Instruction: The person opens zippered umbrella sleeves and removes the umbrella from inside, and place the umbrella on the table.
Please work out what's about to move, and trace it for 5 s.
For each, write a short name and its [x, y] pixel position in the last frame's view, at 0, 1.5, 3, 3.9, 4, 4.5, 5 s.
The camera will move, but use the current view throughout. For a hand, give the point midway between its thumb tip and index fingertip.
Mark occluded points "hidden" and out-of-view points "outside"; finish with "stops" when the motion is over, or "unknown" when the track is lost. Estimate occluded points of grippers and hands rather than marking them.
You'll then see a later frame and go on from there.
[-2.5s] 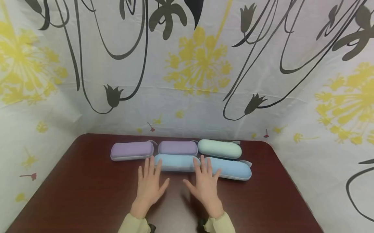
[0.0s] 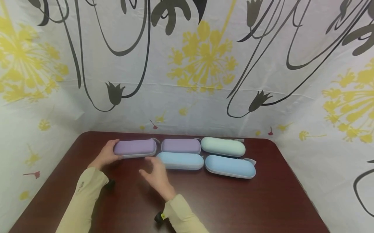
purple zippered umbrella case: [136, 148] [121, 175] [151, 192] [176, 195] stops
left hand: [123, 148] [108, 176] [137, 192] [163, 193] stops
right hand: [146, 164] [145, 172] [173, 191] [202, 187] [203, 184] [199, 184] [200, 186]

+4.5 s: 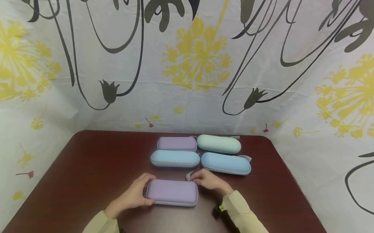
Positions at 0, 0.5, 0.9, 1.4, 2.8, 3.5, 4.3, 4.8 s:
purple zippered umbrella case: [172, 193] [172, 193] [172, 193] [172, 193] [172, 194] [172, 197] [177, 203] [177, 206]
left hand: [159, 191] [159, 190] [159, 190] [159, 190] [157, 196] [158, 204] [167, 217] [171, 223]
right hand: [195, 182] [196, 183] [197, 184] [197, 182] [205, 202] [200, 208] [193, 214] [192, 221]

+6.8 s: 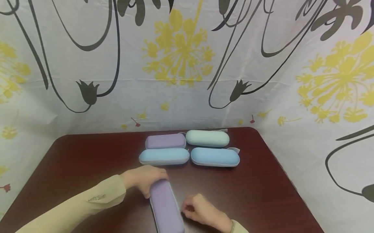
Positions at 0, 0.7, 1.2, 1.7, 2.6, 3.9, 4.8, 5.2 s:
purple zippered umbrella case: [167, 207] [167, 206] [165, 202] [166, 200] [166, 194] [167, 194] [169, 195] [172, 198]
left hand: [161, 188] [155, 192] [151, 193] [151, 195] [151, 199] [152, 200] [153, 196] [156, 189]
right hand: [186, 212] [193, 208] [198, 202] [200, 204] [196, 207] [165, 213] [193, 192] [195, 205]

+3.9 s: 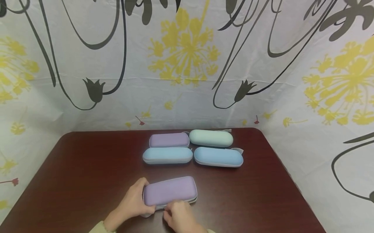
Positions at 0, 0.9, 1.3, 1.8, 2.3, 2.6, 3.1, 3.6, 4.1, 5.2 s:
purple zippered umbrella case: [170, 192] [172, 194] [175, 197] [175, 202] [173, 202] [173, 203] [168, 203] [164, 203] [163, 203] [154, 204]
folded purple umbrella: hidden hidden hidden hidden hidden hidden [176, 206] [171, 203] [172, 203] [190, 202]
left hand: [155, 198] [156, 194] [159, 187] [168, 178] [177, 177] [181, 186] [166, 188] [158, 195] [159, 195] [147, 196]
right hand: [168, 212] [196, 192] [198, 204] [191, 223] [190, 221] [193, 210] [187, 201] [174, 195] [175, 194] [191, 192]

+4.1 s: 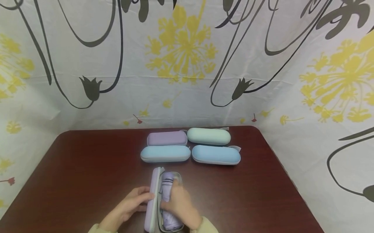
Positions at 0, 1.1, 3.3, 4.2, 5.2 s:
purple zippered umbrella case: [161, 201] [152, 202] hidden [28, 219] [25, 220]
folded purple umbrella: [169, 201] [187, 200] [275, 206] stops
left hand: [157, 193] [145, 194] unknown
right hand: [173, 191] [189, 190] [279, 204] [273, 188] [203, 162]

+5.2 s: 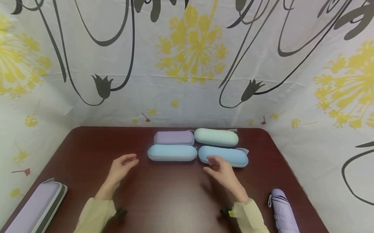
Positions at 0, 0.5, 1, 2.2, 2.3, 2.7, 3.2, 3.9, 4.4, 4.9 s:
light blue zippered umbrella case: [172, 153] [172, 153] [172, 153] [164, 169] [164, 172] [164, 179] [165, 178] [165, 182] stops
left hand: [139, 157] [151, 151] [155, 150] [148, 166] [147, 169] [147, 178] [149, 178] [150, 182] stops
right hand: [209, 163] [197, 148] [192, 150] [187, 168] [187, 171] [187, 178] [192, 168] [187, 170] [187, 169] [196, 172]

